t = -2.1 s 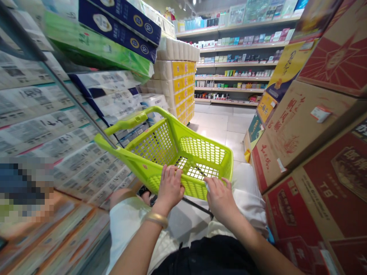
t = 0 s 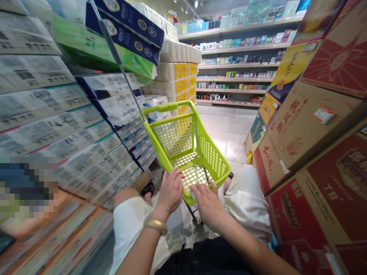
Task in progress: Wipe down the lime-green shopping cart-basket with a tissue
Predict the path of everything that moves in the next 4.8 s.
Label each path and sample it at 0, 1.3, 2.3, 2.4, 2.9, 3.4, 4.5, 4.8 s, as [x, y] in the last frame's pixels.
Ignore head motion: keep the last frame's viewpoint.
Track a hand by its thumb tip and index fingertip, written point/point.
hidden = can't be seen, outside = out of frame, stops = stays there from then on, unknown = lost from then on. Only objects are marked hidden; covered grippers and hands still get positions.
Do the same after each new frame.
right hand: [200, 199]/[190, 187] [206, 185]/[201, 181] [206, 184]/[203, 179] [207, 183]/[203, 178] [207, 183]/[205, 179] [204, 188]/[199, 181] stops

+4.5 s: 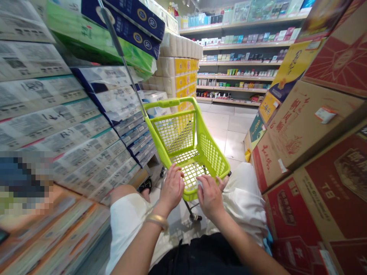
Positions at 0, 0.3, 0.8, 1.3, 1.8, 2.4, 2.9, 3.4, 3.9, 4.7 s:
small white tissue: [200, 184] [200, 183] [204, 181] [210, 179] [209, 180] [213, 178] [206, 181] [199, 184] [192, 187] [204, 181]
right hand: [201, 186]/[196, 179] [201, 185]/[196, 178] [204, 184]/[200, 177] [211, 181]/[207, 174] [210, 181]/[206, 175] [213, 179]/[209, 173] [208, 183]/[203, 177] [201, 186]/[195, 181] [194, 191]/[187, 184] [206, 183]/[201, 176]

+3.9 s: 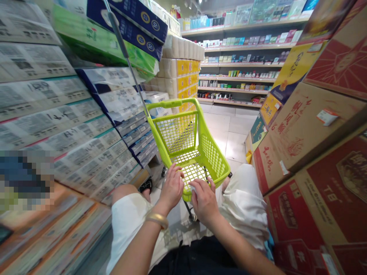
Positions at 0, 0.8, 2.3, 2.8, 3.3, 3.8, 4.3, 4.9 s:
lime-green shopping cart: [188, 150] [188, 151] [188, 151] [188, 151] [185, 151] [180, 151] stops
small white tissue: [193, 188] [205, 181] [201, 184] [209, 180] [210, 178] [200, 182] [199, 183] [206, 173]
left hand: [180, 179]/[185, 179] [179, 180]/[184, 179] [178, 179]/[184, 178] [176, 179]/[182, 178] [169, 176]/[175, 174] [191, 188]/[192, 190] [190, 189]/[192, 190] [191, 191]/[192, 190]
right hand: [195, 191]/[188, 184] [207, 183]/[202, 177] [204, 186]/[198, 180] [210, 182]/[204, 176] [213, 180]/[207, 175] [202, 184]/[196, 179] [202, 185]/[194, 179] [208, 175]/[204, 168]

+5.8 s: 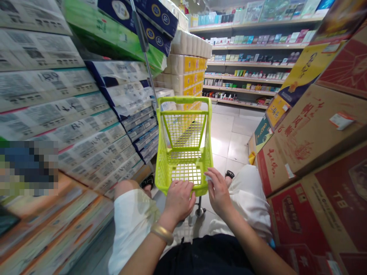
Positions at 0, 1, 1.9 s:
small white tissue: [208, 179] [207, 169] [205, 174]
right hand: [210, 181]/[204, 173] [209, 171]/[202, 167] [207, 176]/[200, 171]

